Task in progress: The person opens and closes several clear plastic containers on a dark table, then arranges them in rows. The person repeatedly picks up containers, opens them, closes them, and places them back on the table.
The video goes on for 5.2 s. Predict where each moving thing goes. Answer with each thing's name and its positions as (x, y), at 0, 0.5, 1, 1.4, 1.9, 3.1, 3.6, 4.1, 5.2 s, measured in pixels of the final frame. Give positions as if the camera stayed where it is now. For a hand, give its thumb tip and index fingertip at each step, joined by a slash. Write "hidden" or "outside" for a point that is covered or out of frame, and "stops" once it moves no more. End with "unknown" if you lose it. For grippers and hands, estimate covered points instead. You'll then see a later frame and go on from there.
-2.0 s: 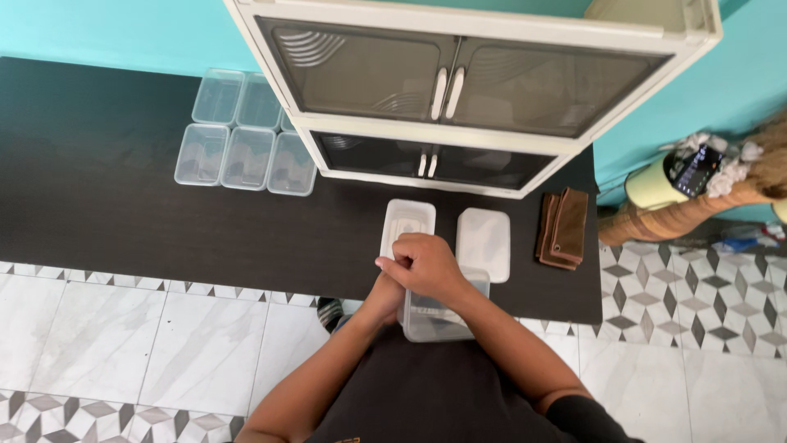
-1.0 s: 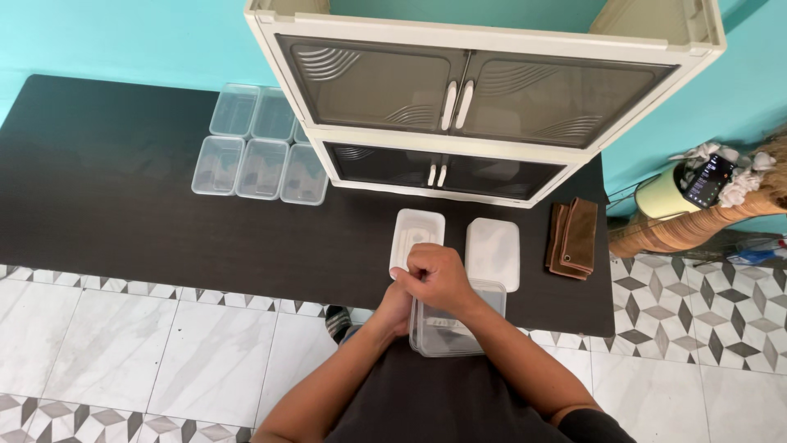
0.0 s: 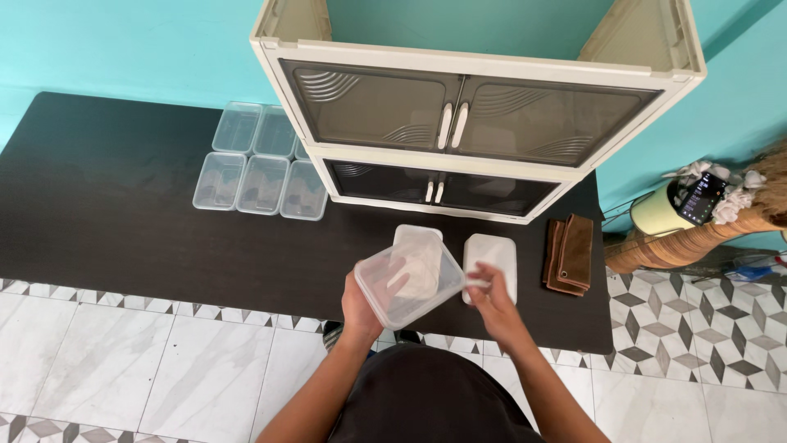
clear plastic container: (409, 281) (446, 288) (422, 310) (437, 323) (418, 327) (401, 310) (419, 308) (427, 285) (270, 226)
clear plastic lid: (409, 277) (448, 285) (423, 306) (441, 315) (438, 317) (436, 313) (445, 309) (441, 302) (328, 262)
left hand: (358, 267)/(383, 257) (392, 271)/(404, 268) (379, 258)/(407, 262) (406, 258)/(429, 257) (408, 261)/(427, 261) (402, 258)/(423, 257) (395, 256)/(423, 252) (416, 275)/(426, 257) (303, 249)/(303, 241)
right hand: (470, 283)/(475, 262) (462, 292)/(460, 268) (431, 310)/(438, 271) (411, 271)/(415, 260) (385, 258)/(413, 264) (389, 251)/(414, 260) (404, 242)/(423, 255) (408, 233)/(415, 233) (347, 274)/(351, 256)

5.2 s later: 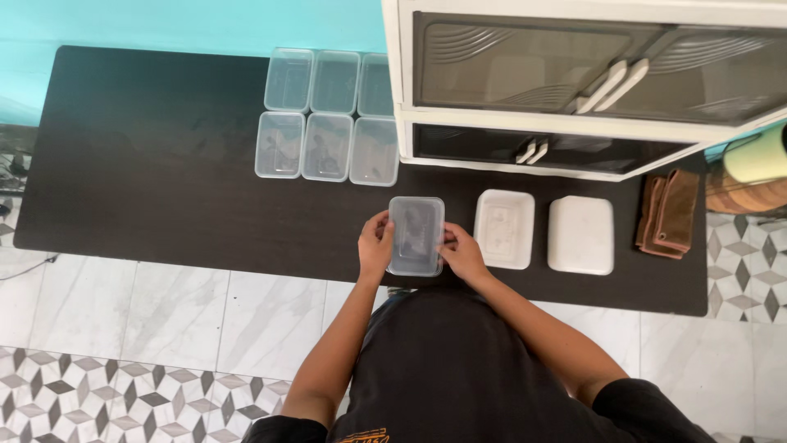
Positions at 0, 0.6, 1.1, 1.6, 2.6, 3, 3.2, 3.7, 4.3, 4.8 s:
clear plastic lid: (416, 235) (423, 232) (428, 217) (430, 211) (422, 225) (438, 225) (440, 227) (456, 206) (545, 217) (545, 218)
left hand: (388, 223)/(386, 213) (394, 231)/(390, 215) (386, 210)/(392, 201) (373, 203)/(393, 205) (391, 229)/(385, 202) (395, 242)/(389, 213) (397, 244)/(391, 216) (401, 226)/(410, 218) (546, 228)/(540, 209) (583, 243)/(561, 218)
right hand: (438, 247)/(438, 226) (439, 235)/(442, 216) (453, 215)/(454, 200) (450, 222)/(450, 217) (430, 177)/(423, 163) (398, 191)/(392, 188) (404, 195)/(397, 197) (494, 169)/(487, 166) (638, 245)/(639, 227) (625, 258)/(626, 248)

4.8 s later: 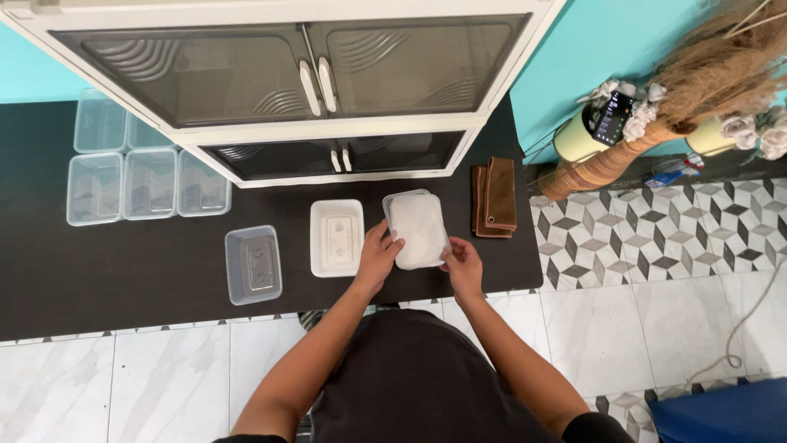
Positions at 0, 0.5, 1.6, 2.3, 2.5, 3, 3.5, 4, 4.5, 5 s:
clear plastic container: (253, 265) (253, 265) (253, 265) (253, 265) (253, 265) (247, 244) (243, 237) (245, 224) (272, 209) (308, 213)
left hand: (401, 242)/(387, 222) (407, 249)/(388, 212) (407, 262)/(391, 228) (331, 280)/(328, 270) (255, 267)/(251, 264) (220, 259)/(207, 249) (218, 260)/(217, 244) (212, 246)/(214, 227) (238, 235)/(237, 206) (276, 237)/(275, 208)
right hand: (445, 251)/(448, 242) (442, 259)/(445, 250) (442, 264)/(450, 240) (362, 279)/(357, 274) (329, 281)/(327, 280) (274, 279)/(271, 265) (261, 275)/(272, 250) (262, 259)/(271, 234) (285, 245)/(301, 215) (317, 247)/(336, 217)

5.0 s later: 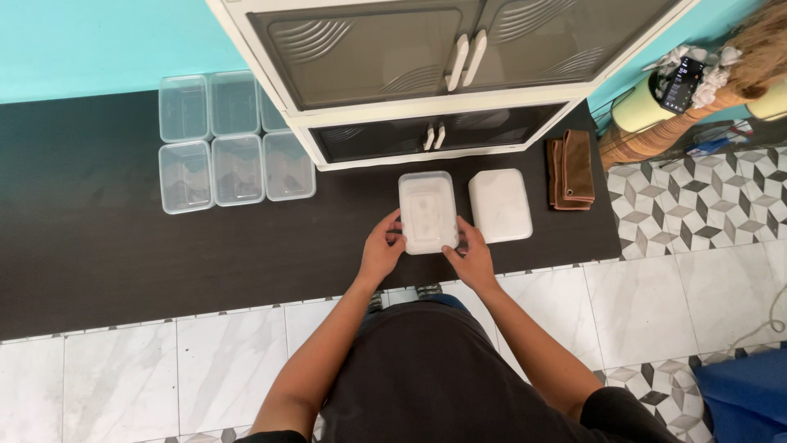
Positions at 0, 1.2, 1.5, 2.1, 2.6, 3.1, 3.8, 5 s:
clear plastic container with lid: (186, 177) (186, 177) (186, 177) (186, 177) (186, 177) (186, 177) (186, 177) (203, 174)
left hand: (404, 241)/(399, 211) (413, 250)/(405, 225) (414, 253)/(405, 238) (432, 262)/(423, 254) (437, 262)/(429, 255) (430, 269)/(424, 261) (386, 283)/(384, 275) (182, 201)/(182, 207)
right hand: (445, 248)/(461, 217) (455, 258)/(463, 225) (473, 263)/(476, 232) (483, 272)/(470, 249) (469, 273)/(447, 254) (492, 254)/(478, 246) (357, 264)/(366, 250) (315, 255)/(294, 218)

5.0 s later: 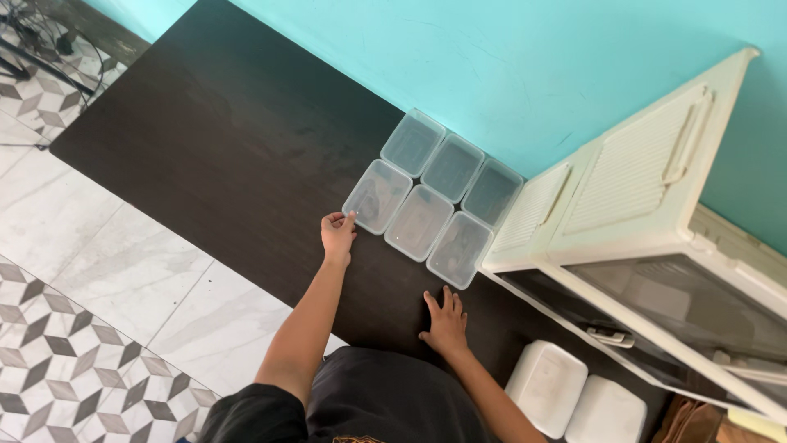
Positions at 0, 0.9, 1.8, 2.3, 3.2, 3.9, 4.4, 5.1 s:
clear plastic container with lid: (376, 196) (360, 210) (413, 304) (427, 386) outside outside outside outside
left hand: (352, 212)/(344, 213) (338, 239)/(336, 244) (347, 311)/(362, 330) (397, 326)/(427, 337) outside outside outside outside
right hand: (421, 338)/(426, 293) (420, 323)/(427, 297) (430, 332)/(427, 317) (448, 402)/(450, 369) outside outside outside outside

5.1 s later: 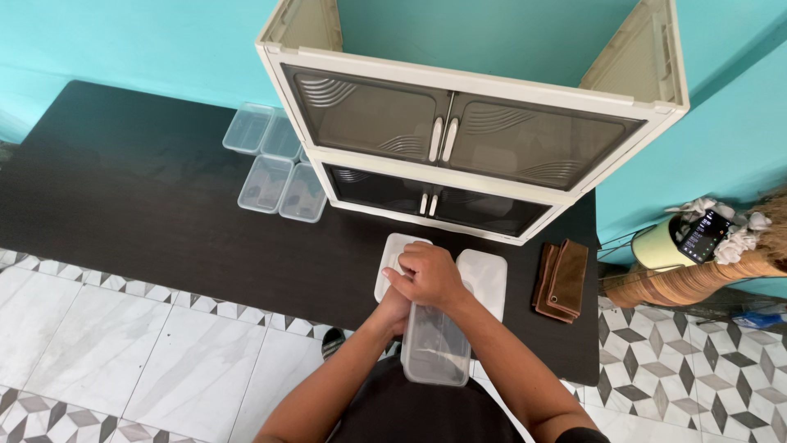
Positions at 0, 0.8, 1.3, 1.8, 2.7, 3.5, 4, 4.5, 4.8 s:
clear plastic container with lid: (438, 335) (440, 336) (438, 329) (419, 308) (441, 325) (375, 310) (339, 268) (345, 257) (350, 258)
left hand: (425, 269)/(435, 276) (419, 270)/(436, 278) (414, 274)/(434, 276) (383, 268)/(398, 264) (414, 277)/(432, 290) (372, 258)/(387, 269) (336, 227)/(351, 237) (342, 224)/(355, 235) (344, 225)/(358, 231)
right hand: (387, 274)/(416, 278) (395, 276)/(415, 284) (410, 277)/(424, 283) (417, 277)/(425, 252) (456, 308)/(450, 302) (340, 240)/(359, 253) (294, 207)/(317, 217) (301, 192)/(321, 207) (304, 198)/(320, 204)

